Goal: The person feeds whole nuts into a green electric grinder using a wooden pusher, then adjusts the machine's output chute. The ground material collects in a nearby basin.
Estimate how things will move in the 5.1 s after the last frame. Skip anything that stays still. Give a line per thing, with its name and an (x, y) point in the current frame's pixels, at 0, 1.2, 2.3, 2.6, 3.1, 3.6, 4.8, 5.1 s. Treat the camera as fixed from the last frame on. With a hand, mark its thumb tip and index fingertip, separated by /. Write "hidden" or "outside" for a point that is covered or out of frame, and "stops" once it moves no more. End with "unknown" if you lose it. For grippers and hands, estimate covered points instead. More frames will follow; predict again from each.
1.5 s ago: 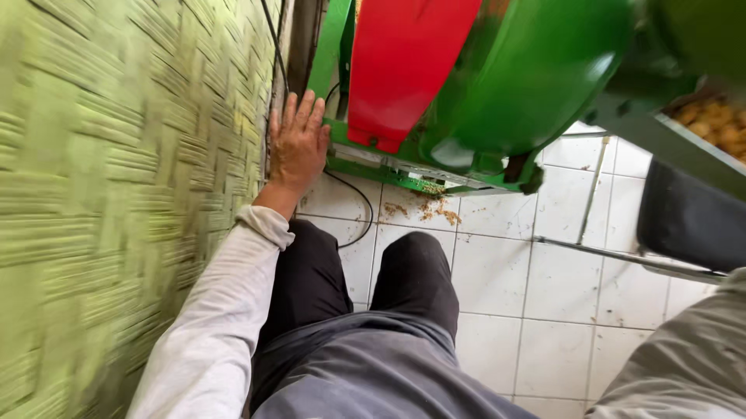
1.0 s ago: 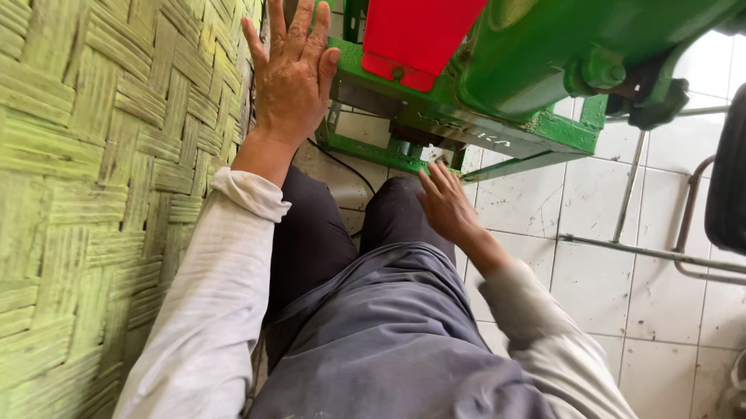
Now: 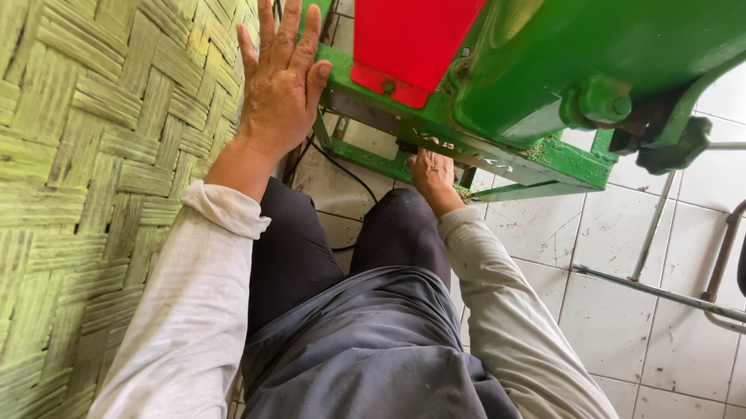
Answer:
left hand: (329, 61)/(316, 5) (322, 64)/(312, 4) (326, 65)/(316, 6) (323, 67)/(313, 10) (322, 66)/(312, 11) (320, 69)/(309, 11) (308, 71)/(293, 15) (306, 70)/(291, 16)
right hand: (395, 145)/(416, 114) (371, 49)/(378, 28) (375, 50)/(383, 28) (373, 52)/(380, 31) (373, 58)/(379, 37) (374, 51)/(380, 29) (386, 52)/(390, 31) (394, 59)/(398, 38)

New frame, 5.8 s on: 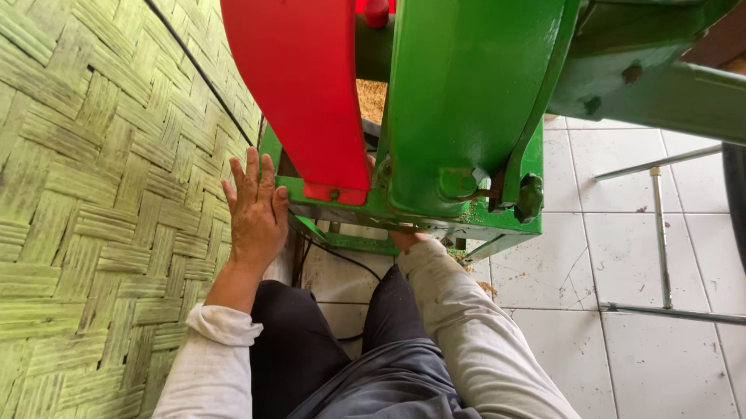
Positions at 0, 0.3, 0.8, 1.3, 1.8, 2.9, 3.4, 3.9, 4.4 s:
right hand: (358, 165)/(358, 148) (358, 164)/(357, 147) (358, 163)/(357, 147) (359, 163)/(358, 147) (345, 165)/(343, 148) unknown

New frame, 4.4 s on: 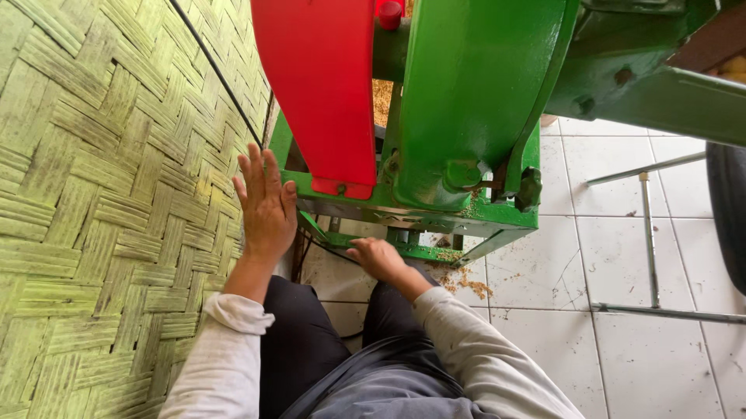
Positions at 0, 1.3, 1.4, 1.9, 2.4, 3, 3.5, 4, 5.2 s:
left hand: (292, 180)/(264, 144) (359, 194)/(360, 196) (354, 198)/(353, 200) (315, 241)/(318, 241) (305, 245)/(319, 241) (333, 276)/(349, 267) (327, 270)/(352, 267) (321, 287)/(360, 305) outside/(313, 362)
right hand: (336, 240)/(340, 225) (350, 192)/(358, 179) (359, 216)/(368, 205) (369, 293)/(371, 268) (527, 217)/(561, 201) (520, 219)/(551, 188) (507, 228)/(547, 205) (486, 234)/(524, 200) outside

